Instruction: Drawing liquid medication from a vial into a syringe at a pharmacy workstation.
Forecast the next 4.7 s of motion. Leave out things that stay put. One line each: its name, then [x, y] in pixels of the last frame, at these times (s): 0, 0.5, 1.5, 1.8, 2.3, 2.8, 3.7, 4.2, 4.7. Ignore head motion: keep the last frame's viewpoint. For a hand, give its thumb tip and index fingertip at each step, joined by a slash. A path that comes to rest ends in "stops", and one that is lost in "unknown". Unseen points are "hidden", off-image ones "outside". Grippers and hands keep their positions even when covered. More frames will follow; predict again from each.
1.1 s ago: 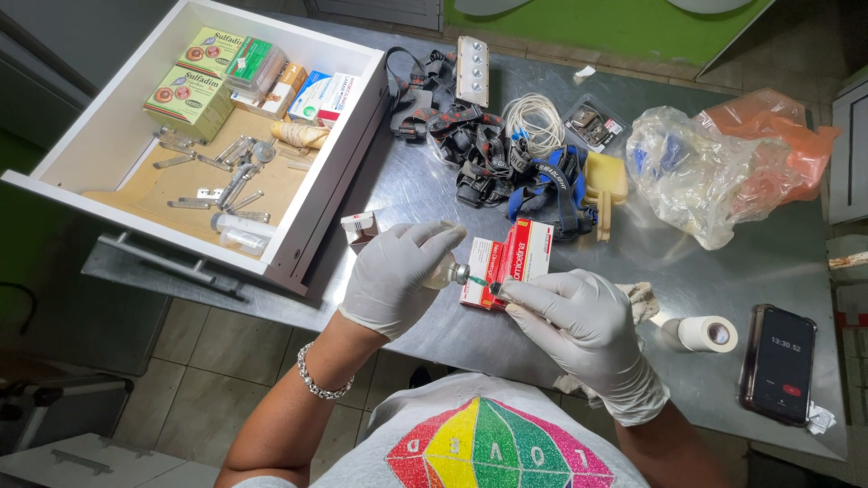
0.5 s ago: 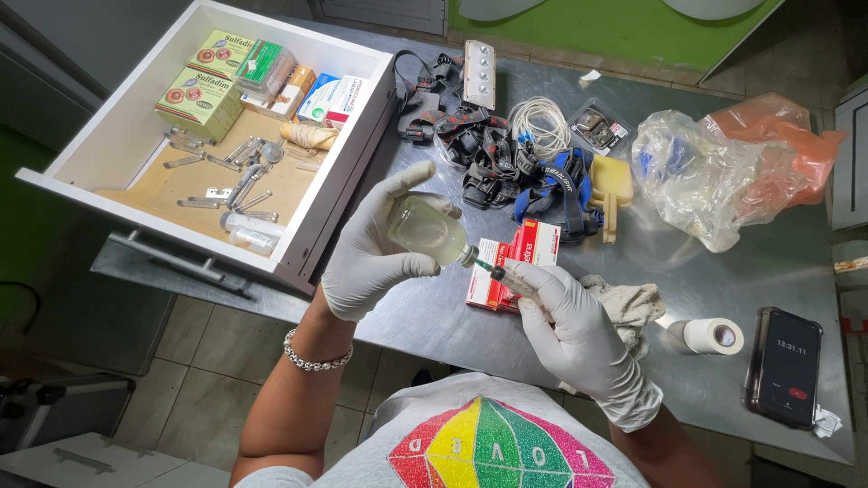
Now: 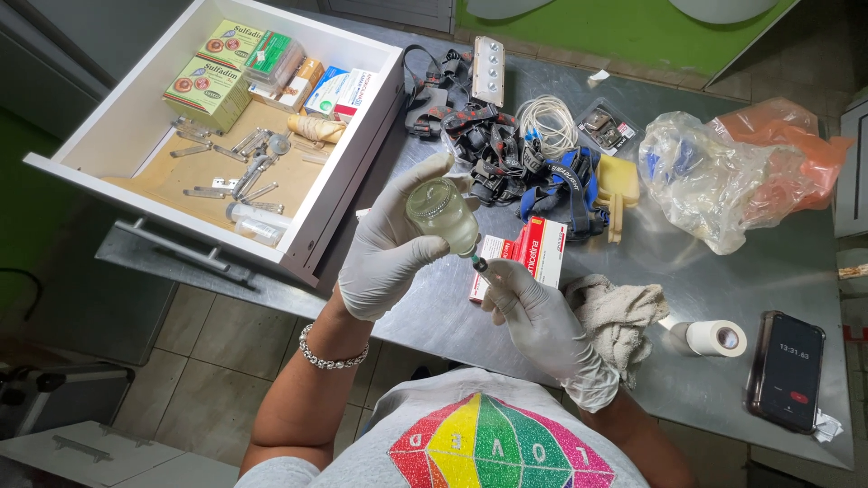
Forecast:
clear glass medication vial: [443, 217] [436, 216] [419, 216] [400, 207] [387, 208] [389, 213] [388, 225] stops
left hand: [456, 246]/[440, 158] [448, 243]/[431, 155] [414, 247]/[411, 154] [394, 242]/[395, 148] [380, 241]/[380, 148] [382, 247]/[381, 152] [383, 263]/[380, 163] stops
right hand: [495, 288]/[481, 274] [496, 280]/[488, 257] [499, 302]/[492, 296] [506, 293]/[489, 281] [496, 287]/[504, 313] [498, 290]/[515, 320] [500, 296]/[521, 325] stops

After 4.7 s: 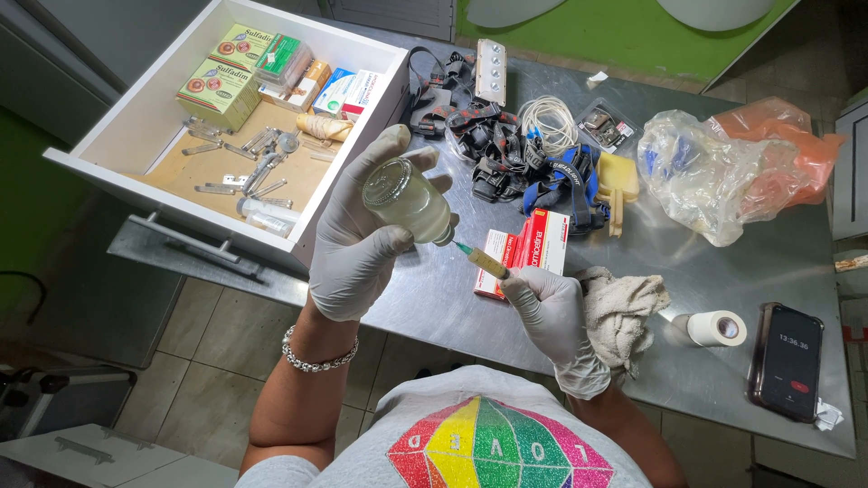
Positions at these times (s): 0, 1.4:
clear glass medication vial: [408, 201] [695, 299]
syringe with green needle hub: [496, 270] [646, 369]
left hand: [404, 237]/[399, 142] [684, 341]/[713, 231]
right hand: [507, 279]/[528, 311] [657, 393]/[663, 438]

